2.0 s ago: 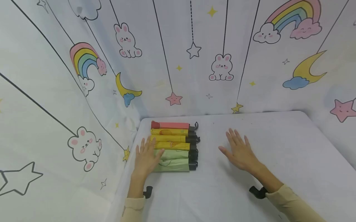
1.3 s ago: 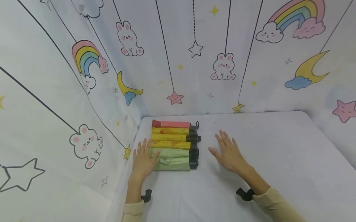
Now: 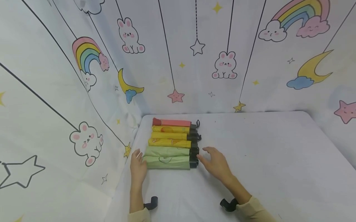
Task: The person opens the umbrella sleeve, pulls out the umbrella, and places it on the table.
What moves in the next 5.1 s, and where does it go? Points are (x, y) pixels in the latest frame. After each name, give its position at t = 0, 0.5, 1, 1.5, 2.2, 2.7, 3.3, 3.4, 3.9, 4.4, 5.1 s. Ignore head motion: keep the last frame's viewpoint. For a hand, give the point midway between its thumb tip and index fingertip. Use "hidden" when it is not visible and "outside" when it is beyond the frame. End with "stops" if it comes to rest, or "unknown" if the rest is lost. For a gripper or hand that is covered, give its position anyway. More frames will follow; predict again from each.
right hand: (201, 153) (197, 159) (196, 164) (195, 164) (192, 161) (192, 162) (193, 160) (193, 160) (198, 160) (201, 159) (207, 159)

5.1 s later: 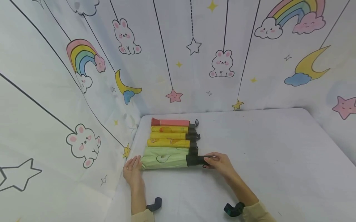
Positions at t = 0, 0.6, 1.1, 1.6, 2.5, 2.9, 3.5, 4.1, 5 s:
black and green folded umbrella: (195, 160) (198, 160) (199, 160) (202, 160) (206, 160) (209, 161) (213, 162) (217, 163) (224, 164)
right hand: (206, 159) (211, 158) (214, 158) (219, 159) (228, 159) (232, 161) (238, 162) (245, 165) (255, 166)

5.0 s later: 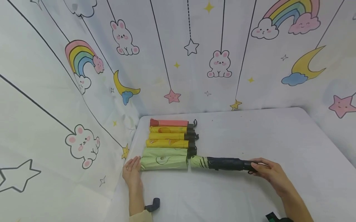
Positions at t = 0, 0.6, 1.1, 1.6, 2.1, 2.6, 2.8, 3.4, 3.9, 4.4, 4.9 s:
black and green folded umbrella: (222, 163) (226, 166) (227, 167) stops
left hand: (135, 161) (135, 161) (135, 161) (136, 161) (136, 161) (136, 159) (136, 158) (137, 153) (139, 151) (141, 150) (141, 150)
right hand: (253, 165) (256, 167) (256, 166) (254, 171) (254, 170) (250, 161) (248, 158) (235, 152) (223, 149) (213, 146) (206, 145)

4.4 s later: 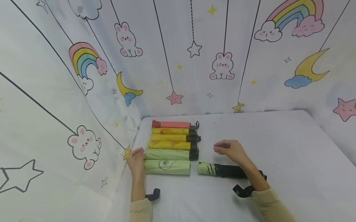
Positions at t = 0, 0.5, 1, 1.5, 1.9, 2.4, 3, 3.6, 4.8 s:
right hand: (216, 148) (208, 147) (201, 152) (197, 155) (197, 156) (197, 156) (193, 152) (193, 152) (200, 152)

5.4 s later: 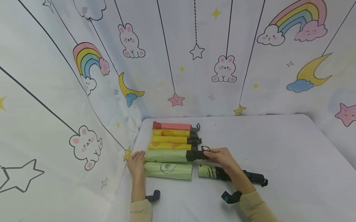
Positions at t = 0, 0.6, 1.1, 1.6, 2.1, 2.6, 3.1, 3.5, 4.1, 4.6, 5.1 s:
black and green folded umbrella: (195, 155) (197, 155) (199, 156) (202, 156) (204, 157) (206, 157) (210, 156) (213, 154) (218, 154) (224, 156) (227, 161)
right hand: (205, 153) (209, 153) (214, 154) (219, 155) (222, 156) (226, 156) (233, 155) (238, 155) (249, 157) (255, 159) (258, 163)

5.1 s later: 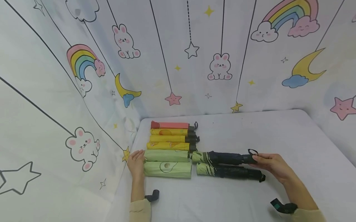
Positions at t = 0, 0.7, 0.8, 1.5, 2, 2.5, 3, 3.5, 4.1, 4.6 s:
left hand: (141, 154) (142, 152) (142, 152) (143, 146) (142, 142) (145, 139) (145, 138) (147, 140) stops
right hand: (255, 159) (253, 158) (253, 157) (243, 148) (229, 142) (218, 139) (209, 138) (201, 142) (198, 148) (198, 150)

